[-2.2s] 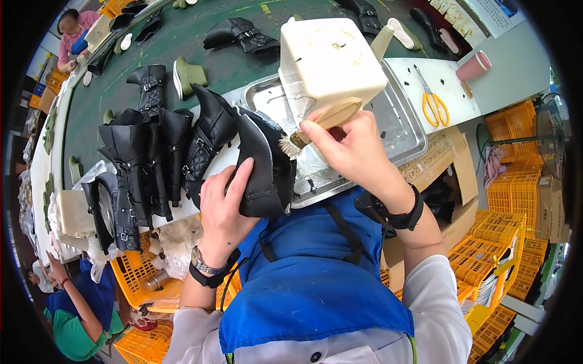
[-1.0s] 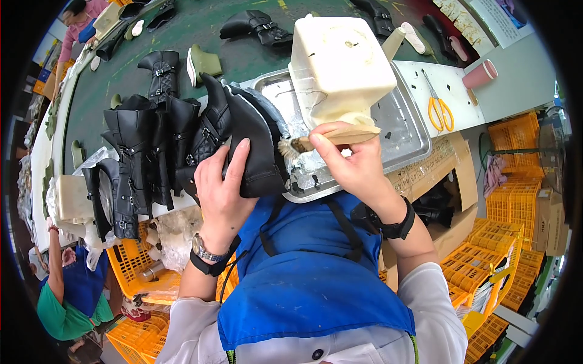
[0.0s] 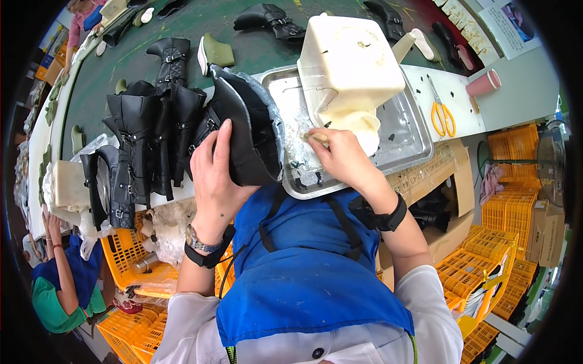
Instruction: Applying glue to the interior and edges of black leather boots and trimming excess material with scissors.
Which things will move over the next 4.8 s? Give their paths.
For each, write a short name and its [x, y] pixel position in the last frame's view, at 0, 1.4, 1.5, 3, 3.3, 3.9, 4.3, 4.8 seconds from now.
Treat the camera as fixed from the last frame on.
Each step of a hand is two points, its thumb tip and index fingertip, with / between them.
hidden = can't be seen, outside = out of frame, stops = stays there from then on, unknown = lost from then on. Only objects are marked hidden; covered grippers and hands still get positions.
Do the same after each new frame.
black leather boot upper with buckles: [242, 132] [244, 124] [245, 123] [257, 214] [256, 213] [231, 182] [202, 167] [221, 179]
wooden-handled glue brush: [318, 138] [338, 146] [336, 147] [327, 134] [340, 136] [404, 124] [365, 123] [365, 124]
left hand: [251, 171]/[229, 121] [248, 155]/[233, 121] [248, 156]/[234, 121] [209, 222]/[246, 182] [205, 211]/[244, 179] [167, 205]/[249, 162] [146, 197]/[213, 143] [172, 200]/[242, 155]
right hand: [312, 141]/[311, 135] [322, 145]/[318, 150] [320, 149]/[317, 151] [308, 151]/[308, 147] [317, 150]/[315, 143] [391, 121]/[388, 120] [373, 140]/[374, 132] unknown

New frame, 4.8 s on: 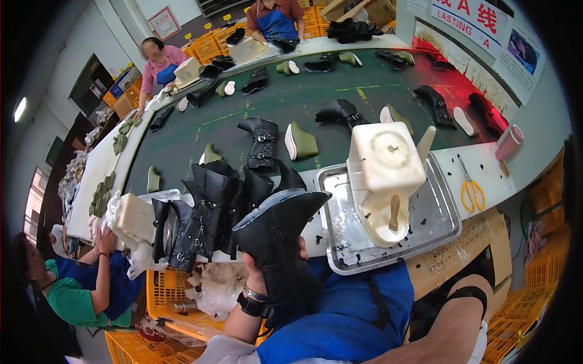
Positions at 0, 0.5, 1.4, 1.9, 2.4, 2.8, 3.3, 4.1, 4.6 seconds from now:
black leather boot upper with buckles: [278, 250] [280, 251] [306, 207] [256, 164] [169, 162] [181, 164] stops
black leather boot upper with buckles: [215, 202] [215, 202] [215, 202] [215, 202] [215, 202] [215, 202] [214, 199] [334, 241] [349, 262]
left hand: [239, 258]/[295, 235] [238, 265]/[296, 235] [315, 249]/[259, 197] [236, 235]/[236, 227] [174, 167]/[173, 166] [167, 171]/[162, 172] [230, 204]/[193, 181] [333, 283]/[312, 229] [321, 279]/[322, 253]
right hand: outside outside [320, 268]/[326, 229] [330, 247]/[331, 204] [434, 234]/[441, 208] [427, 236]/[433, 212] [423, 257]/[427, 236] [354, 260]/[344, 263] [364, 231]/[360, 247]

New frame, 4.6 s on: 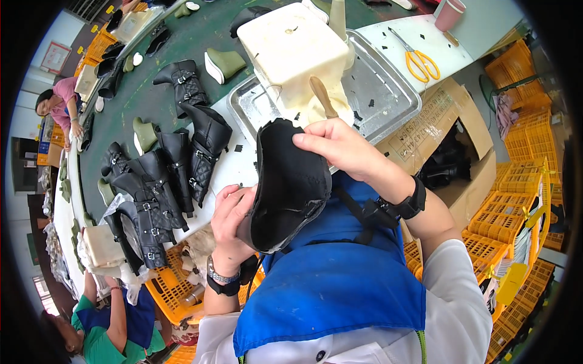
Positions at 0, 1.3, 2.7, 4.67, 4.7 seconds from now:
wooden-handled glue brush: [323, 98] [360, 100] [311, 95] [303, 118] [303, 116]
black leather boot upper with buckles: [287, 187] [225, 184] [269, 175] [230, 153] [230, 153]
left hand: [272, 215]/[255, 187] [204, 193]/[232, 176] [267, 215]/[248, 175] [237, 185]/[205, 162] [237, 185]/[205, 162]
right hand: [295, 140]/[301, 161] [352, 96]/[358, 95] [296, 100]/[299, 103] [293, 115]/[293, 116] [293, 113]/[294, 114]

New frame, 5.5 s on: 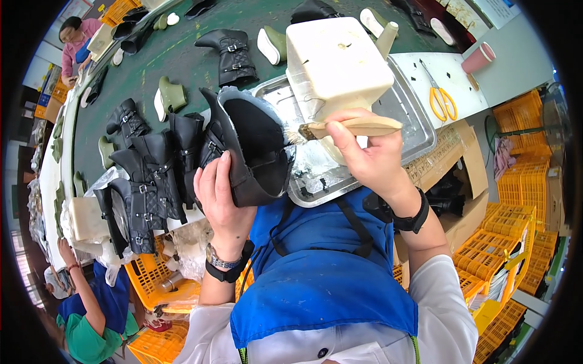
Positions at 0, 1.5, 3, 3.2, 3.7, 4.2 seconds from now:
wooden-handled glue brush: [344, 128] [329, 137] [383, 132] [399, 123] [309, 152] [333, 154]
black leather boot upper with buckles: [250, 150] [240, 147] [263, 184] [273, 192] [288, 202] [285, 202]
left hand: [250, 182]/[225, 154] [236, 180]/[218, 151] [216, 194]/[260, 170] [227, 192]/[274, 183] [240, 197]/[294, 195] [239, 197]/[286, 194]
right hand: [325, 129]/[327, 124] [315, 143]/[315, 137] [373, 135]/[377, 136] [390, 123]/[389, 125] [300, 162]/[293, 150] [325, 164]/[335, 159]

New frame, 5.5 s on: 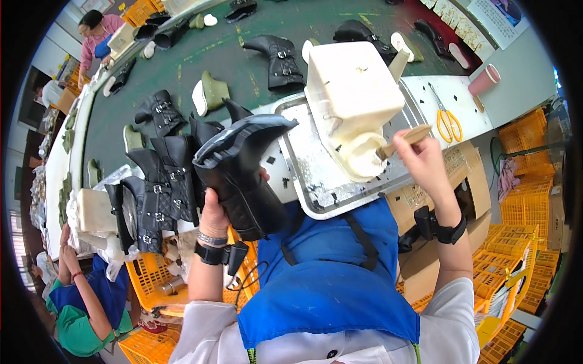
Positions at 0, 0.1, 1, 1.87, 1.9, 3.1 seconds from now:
wooden-handled glue brush: [403, 143] [393, 149] [381, 143] stops
black leather boot upper with buckles: [239, 173] [235, 164] [270, 165] [92, 119] [93, 118] [86, 162]
left hand: [219, 202]/[259, 163] [192, 172]/[243, 149] [264, 186]/[286, 158] [111, 148]/[110, 141] [108, 146]/[107, 139] [122, 110]/[120, 114]
right hand: [396, 140]/[393, 140] [388, 148]/[390, 150] [330, 193]/[322, 172] [405, 148]/[398, 133] [410, 146]/[403, 132] [454, 185]/[451, 176]

